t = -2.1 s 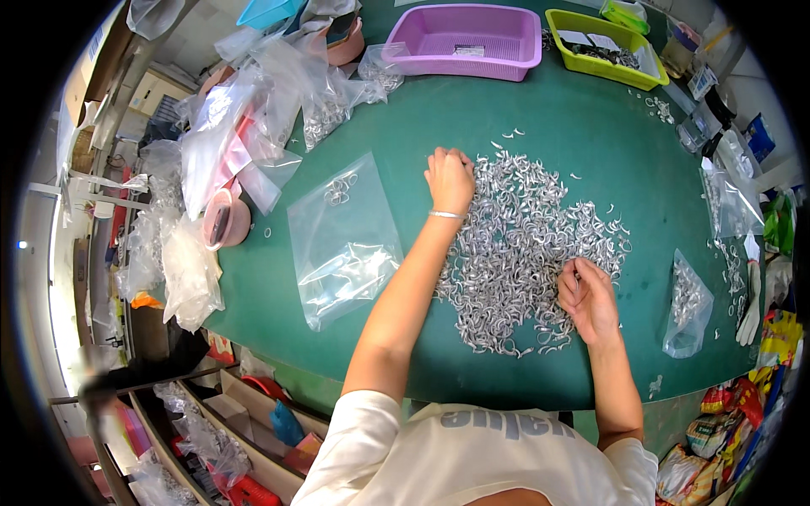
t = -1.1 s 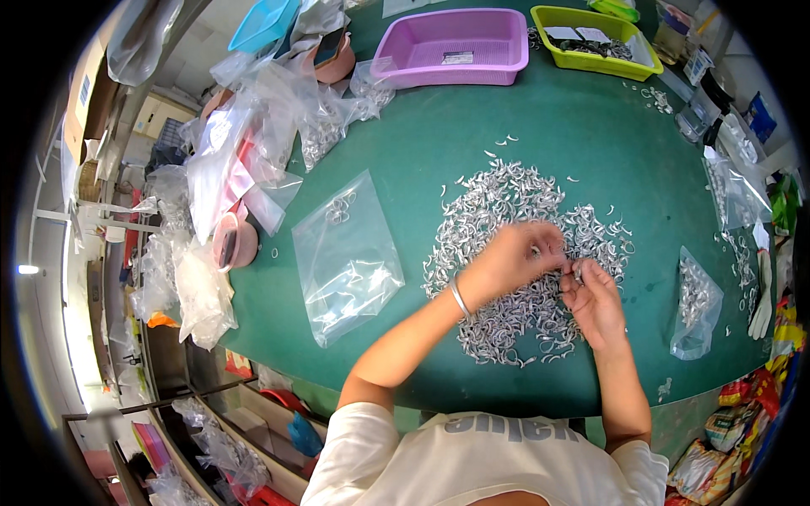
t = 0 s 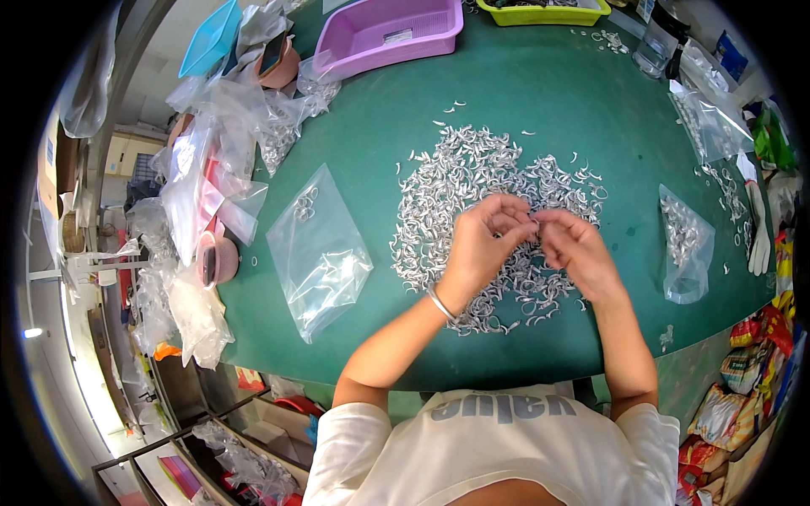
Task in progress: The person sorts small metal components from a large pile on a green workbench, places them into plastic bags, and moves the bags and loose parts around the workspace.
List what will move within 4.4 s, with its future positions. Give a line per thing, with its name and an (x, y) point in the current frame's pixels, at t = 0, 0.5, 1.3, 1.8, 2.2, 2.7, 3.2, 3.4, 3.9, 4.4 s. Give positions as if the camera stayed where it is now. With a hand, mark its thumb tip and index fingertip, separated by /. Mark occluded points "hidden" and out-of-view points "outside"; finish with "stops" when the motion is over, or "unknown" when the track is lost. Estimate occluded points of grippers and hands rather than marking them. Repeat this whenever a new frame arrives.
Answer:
handful of small metal parts: (553, 237) (615, 207) (575, 229) (549, 243) (550, 245) (540, 254) (567, 237) (575, 241) hidden hidden
left hand: (523, 225)/(522, 208) (497, 219)/(498, 203) (471, 221)/(470, 208) (470, 233)/(474, 228) (502, 251)/(507, 234) (508, 259)/(507, 243) (506, 272)/(502, 235) (499, 314)/(511, 291) (489, 300)/(491, 269) (460, 323)/(483, 301)
right hand: (550, 223)/(536, 222) (623, 185)/(615, 195) (513, 248)/(513, 243) (544, 229)/(533, 228) (545, 235)/(534, 234) (546, 233)/(532, 237) (563, 210)/(549, 213) (566, 212)/(551, 216) (544, 240)/(544, 228) (596, 237)/(597, 226)

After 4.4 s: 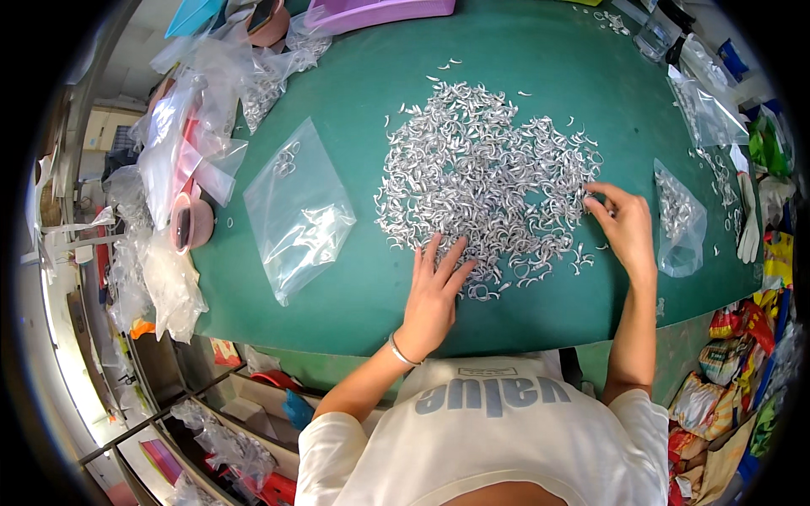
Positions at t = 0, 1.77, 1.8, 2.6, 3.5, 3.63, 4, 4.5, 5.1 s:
handful of small metal parts: hidden hidden hidden hidden (519, 267) (503, 275) (505, 283) (528, 247) (560, 223)
left hand: (447, 285)/(472, 262) (423, 300)/(425, 277) (420, 299)/(422, 276) (405, 250)/(406, 241) (443, 264)/(437, 255) (462, 277)/(456, 264) (468, 288)/(456, 259) (443, 219)/(428, 183) (449, 192)/(453, 168)
right hand: (590, 202)/(592, 191) (517, 263)/(509, 248) (510, 265)/(500, 251) (497, 280)/(487, 264) (492, 265)/(484, 256) (479, 274)/(469, 264) (478, 285)/(470, 272) (539, 226)/(523, 222) (549, 191)/(531, 191)

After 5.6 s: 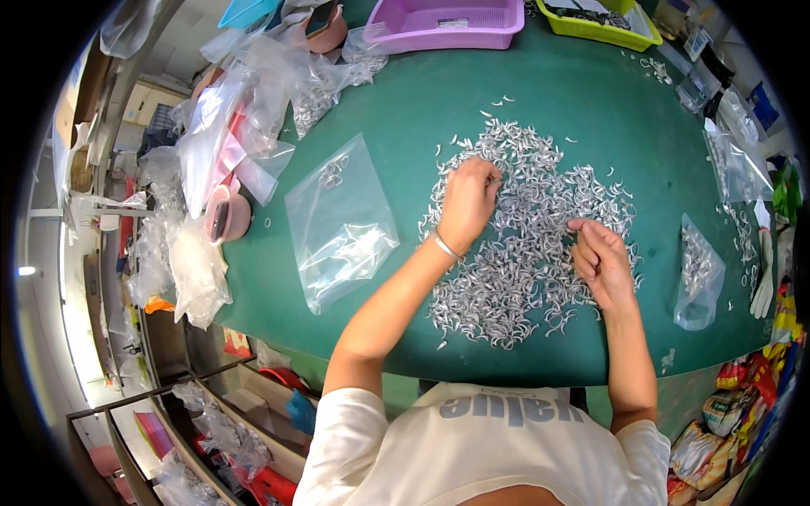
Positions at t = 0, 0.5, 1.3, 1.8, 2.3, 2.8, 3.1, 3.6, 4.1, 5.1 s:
handful of small metal parts: (595, 261) (584, 258) (581, 261) (599, 248) (594, 254) (577, 259) (573, 261) (587, 261) (605, 256) (608, 269)
left hand: (498, 187)/(502, 173) (548, 251)/(549, 237) (545, 264)/(549, 244) (504, 229)/(504, 212) (499, 222)/(498, 216) (496, 231)/(494, 228) (506, 241)/(509, 235) (528, 229)/(523, 201) (540, 264)/(552, 231) (479, 267)/(481, 233)
right hand: (586, 225)/(569, 225) (561, 250)/(554, 237) (578, 252)/(573, 244) (605, 220)/(593, 239) (593, 224)/(581, 233) (553, 251)/(542, 246) (548, 255)/(538, 249) (575, 238)/(569, 242) (608, 221)/(595, 232) (604, 235)/(589, 258)

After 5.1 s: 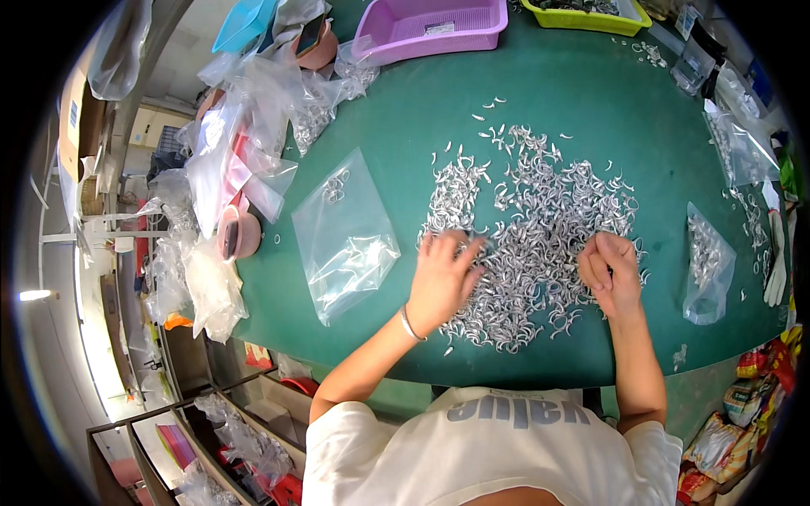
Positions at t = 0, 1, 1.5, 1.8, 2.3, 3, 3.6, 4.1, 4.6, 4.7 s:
large clear plastic bag: (344, 235) (344, 235) (344, 235) (336, 239) (339, 229) (339, 196) (344, 190) (344, 195) (341, 196) (336, 199)
small bunch of metal rings: (335, 186) (335, 186) (335, 186) (335, 186) (335, 186) (330, 168) (347, 151) (338, 160) hidden hidden
left hand: (480, 272)/(479, 239) (502, 205)/(499, 197) (414, 287)/(422, 277) (354, 284)/(347, 272) (351, 202)/(328, 200) (364, 148)/(334, 150) (370, 151)/(363, 148) (369, 148)/(353, 142) (382, 162)/(374, 165) (382, 166)/(372, 169)
right hand: (602, 233)/(587, 258) (614, 217)/(596, 236) (610, 219)/(597, 238) unknown

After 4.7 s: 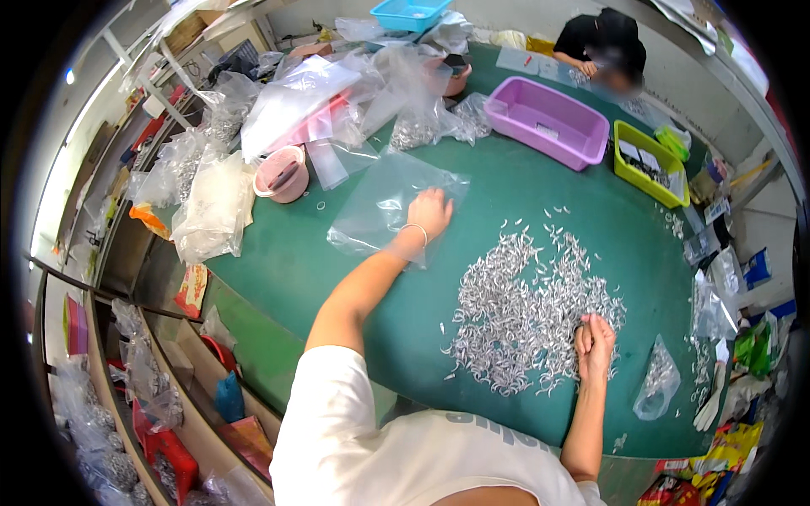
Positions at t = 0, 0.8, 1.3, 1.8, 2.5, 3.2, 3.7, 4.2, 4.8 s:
large clear plastic bag: (399, 206) (399, 209) (399, 211) (406, 220) (408, 220) (395, 232) (400, 237) stops
small bunch of metal rings: hidden hidden hidden hidden hidden (363, 272) (440, 319) (529, 368) (534, 373)
left hand: (450, 205)/(440, 202) (427, 219)/(417, 212) (409, 231)/(406, 219) (407, 248)/(403, 241) (408, 248)/(396, 249) (366, 242)/(362, 250) (485, 356)/(487, 372) (544, 371)/(549, 362) (549, 375)/(552, 370)
right hand: (595, 316)/(583, 321) (594, 317)/(581, 320) (582, 318)/(570, 321) (584, 317)/(574, 320) (548, 365)/(554, 346) (559, 344)/(567, 344) (558, 353)/(568, 349) (569, 353)/(570, 354) (559, 378)/(556, 379)

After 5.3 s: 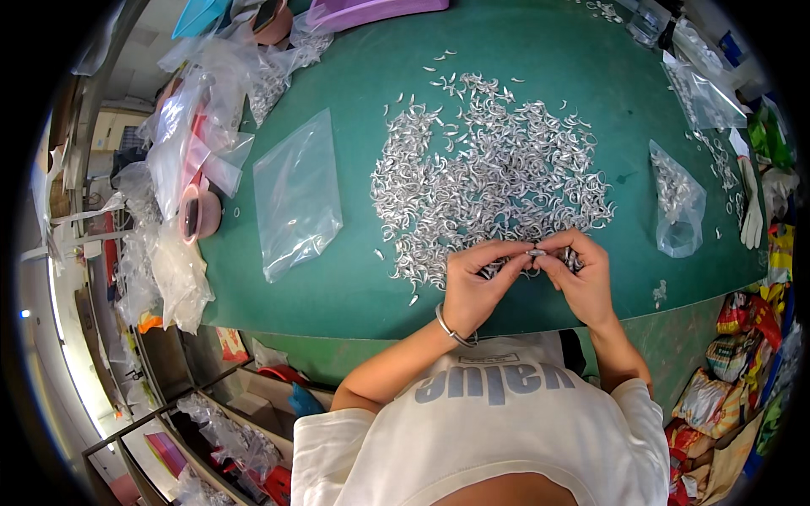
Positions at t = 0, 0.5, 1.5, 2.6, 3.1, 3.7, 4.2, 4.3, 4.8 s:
small bunch of metal rings: (491, 268) (463, 258) hidden hidden (483, 175) (476, 213) (488, 237) (490, 236) (483, 242)
handful of small metal parts: (570, 258) (576, 247) hidden hidden (613, 204) (575, 228) (550, 240) stops
left hand: (523, 260)/(527, 246) (488, 251)/(488, 235) (454, 211)/(455, 192) (464, 226)/(474, 220) (497, 172)/(495, 166) (492, 201)/(504, 192) (498, 215)/(507, 215) (500, 217)/(511, 217) (491, 216)/(504, 220)
right hand: (538, 257)/(541, 249) (572, 215)/(562, 223) (519, 203)/(516, 188) (573, 187)/(577, 176) (589, 187)/(586, 190) (553, 212)/(545, 219) (523, 229)/(520, 226) (527, 222)/(524, 219) (519, 227)/(517, 225)

